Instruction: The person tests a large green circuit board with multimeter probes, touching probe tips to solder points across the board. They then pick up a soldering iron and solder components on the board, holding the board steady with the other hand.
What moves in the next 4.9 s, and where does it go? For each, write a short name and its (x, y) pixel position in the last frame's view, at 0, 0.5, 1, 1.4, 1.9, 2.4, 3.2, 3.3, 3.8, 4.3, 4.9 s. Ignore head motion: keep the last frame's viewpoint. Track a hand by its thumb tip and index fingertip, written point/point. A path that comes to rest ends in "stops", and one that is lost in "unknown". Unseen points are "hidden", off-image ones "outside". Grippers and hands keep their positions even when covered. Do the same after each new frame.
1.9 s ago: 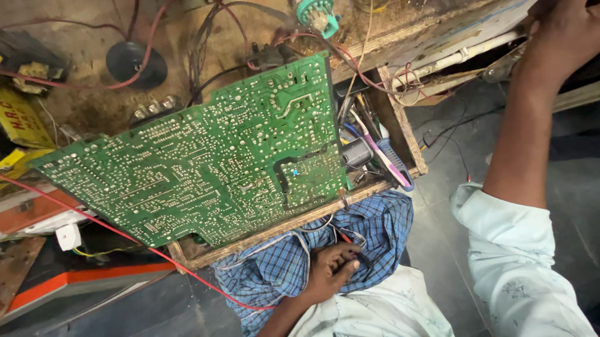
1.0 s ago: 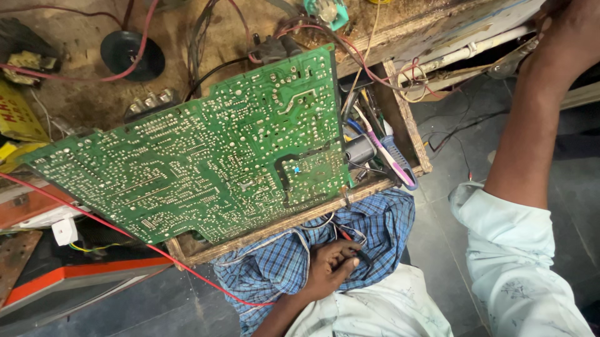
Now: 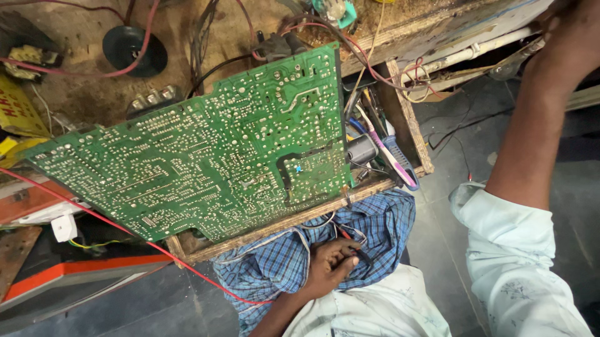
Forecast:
black-handled soldering iron: hidden hidden hidden outside outside (442, 24) (424, 24) (424, 24) (425, 24) (545, 9) (483, 72)
left hand: (356, 261)/(357, 248) (357, 261)/(359, 248) (360, 261)/(362, 247) (362, 259)/(364, 246) (364, 255)/(368, 242) (365, 250)/(369, 236) (366, 246)/(370, 233) (366, 247)/(370, 234) (366, 247)/(370, 234) (360, 254)/(363, 240) (353, 255)/(357, 243)
right hand: outside outside outside outside/(564, 6) outside/(537, 16) outside/(493, 21) outside/(472, 19) outside/(470, 20) outside/(472, 21) outside/(572, 40) (510, 64)/(490, 77)

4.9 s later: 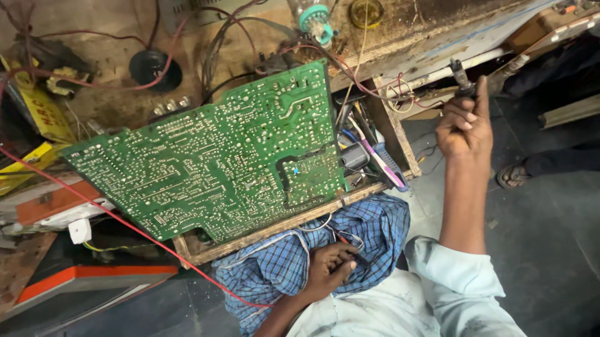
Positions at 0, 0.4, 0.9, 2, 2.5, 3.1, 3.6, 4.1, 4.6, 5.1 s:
black-handled soldering iron: (465, 88) (473, 92) (410, 253) (386, 236) (392, 240) (386, 235) (413, 249) (415, 215) (411, 211) (410, 208)
blue-handled metal file: (380, 149) (380, 149) (380, 149) (380, 149) (380, 149) (429, 238) (437, 220) (482, 213) (438, 202) (436, 186)
left hand: (353, 265)/(356, 253) (354, 264)/(357, 253) (427, 279)/(420, 234) (401, 248)/(403, 244) (402, 255)/(401, 247) (397, 246)/(387, 254) (421, 258)/(410, 256) (426, 223)/(418, 225) (422, 216)/(415, 216) (419, 214)/(414, 212)
right hand: (489, 80)/(472, 92) (500, 81)/(480, 91) (438, 244)/(416, 248) (442, 257)/(424, 267) (408, 177)/(396, 160) (464, 249)/(465, 225) (457, 236)/(461, 223) (508, 228)/(500, 219) (452, 221)/(455, 202) (444, 210)/(446, 193)

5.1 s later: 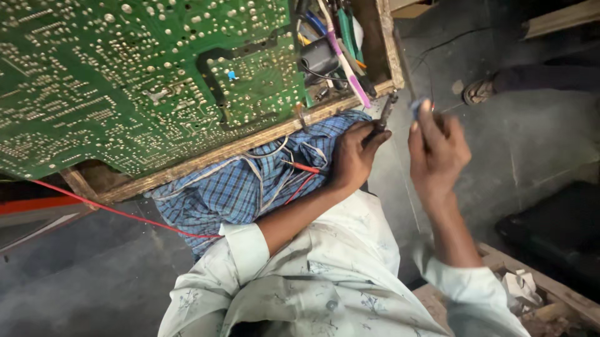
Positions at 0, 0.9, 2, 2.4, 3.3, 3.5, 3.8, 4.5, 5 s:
black-handled soldering iron: (379, 127) (373, 123) (382, 133) (380, 134) (379, 128) (380, 128) (379, 125) (379, 121) (377, 153)
blue-handled metal file: (415, 104) (413, 101) (403, 118) (400, 108) (397, 112) (398, 97) (420, 121) (407, 87) (363, 38)
left hand: (388, 134)/(383, 131) (384, 127)/(380, 121) (395, 139)/(383, 143) (393, 139)/(385, 139) (390, 134)/(381, 135) (388, 133)/(382, 131) (390, 130)/(383, 130) (389, 129)/(382, 128) (388, 173)/(383, 164)
right hand: (415, 130)/(422, 112) (416, 125)/(423, 107) (409, 140)/(412, 123) (404, 132)/(410, 113) (402, 135)/(406, 113) (400, 122)/(404, 103) (422, 138)/(429, 119) (417, 104)/(421, 89) (377, 62)/(375, 36)

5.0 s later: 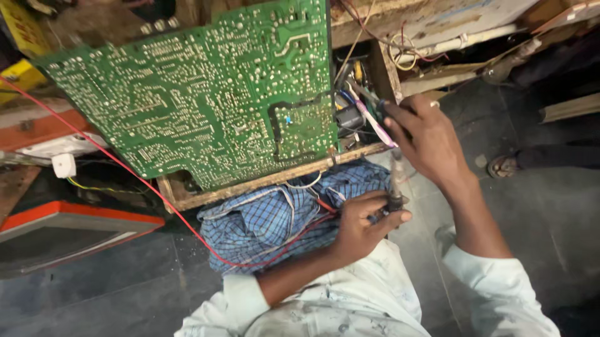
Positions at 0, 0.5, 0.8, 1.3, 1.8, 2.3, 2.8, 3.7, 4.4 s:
black-handled soldering iron: (396, 198) (415, 143) (447, 100) outside outside outside outside outside outside
left hand: (406, 216)/(402, 209) (430, 142)/(416, 164) (445, 140)/(445, 139) (315, 198)/(314, 189) (270, 188)/(264, 184) (274, 187)/(267, 182) (279, 187)/(272, 184) stops
right hand: (395, 124)/(392, 106) (422, 165)/(431, 161) (463, 118)/(483, 109) outside outside outside/(554, 6) outside (590, 12)/(556, 23) outside/(557, 22)

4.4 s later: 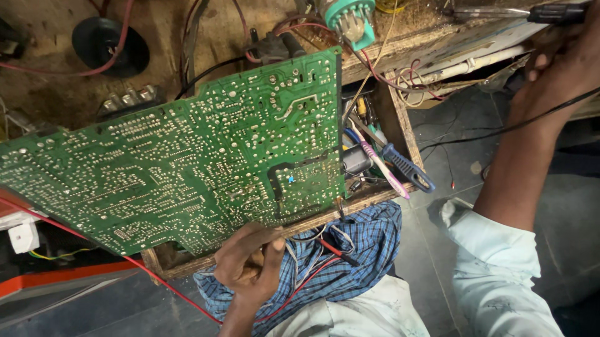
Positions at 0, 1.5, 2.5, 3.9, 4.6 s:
right hand: (599, 23)/(564, 44) outside/(567, 37) outside/(539, 23) (597, 12)/(557, 35) (573, 25)/(552, 32)

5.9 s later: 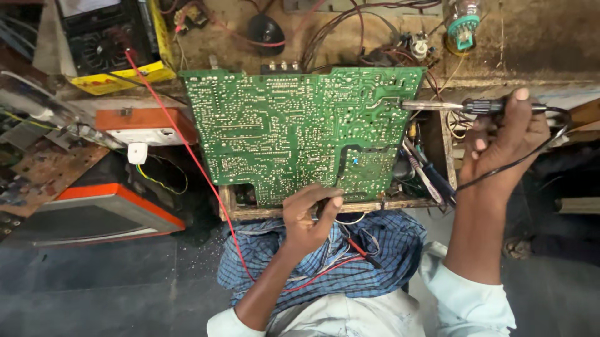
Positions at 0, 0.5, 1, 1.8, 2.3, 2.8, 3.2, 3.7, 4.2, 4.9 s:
black-handled soldering iron: (474, 107) (459, 102) (463, 103) (571, 90) (581, 101) (583, 106) (578, 107) (583, 109) (583, 109) (508, 124)
left hand: (338, 198)/(339, 191) (341, 196)/(342, 190) (340, 197)/(341, 191) (321, 206)/(321, 198) (316, 208)/(316, 201) (317, 209)/(317, 200) (318, 208)/(318, 200) (319, 208)/(318, 200) (322, 208)/(321, 200) (333, 202)/(333, 195)
right hand: (524, 92)/(509, 116) (506, 85)/(494, 107) (514, 90)/(499, 115) outside outside outside/(599, 122) outside/(594, 116) outside/(597, 120) outside (550, 130)/(529, 150)

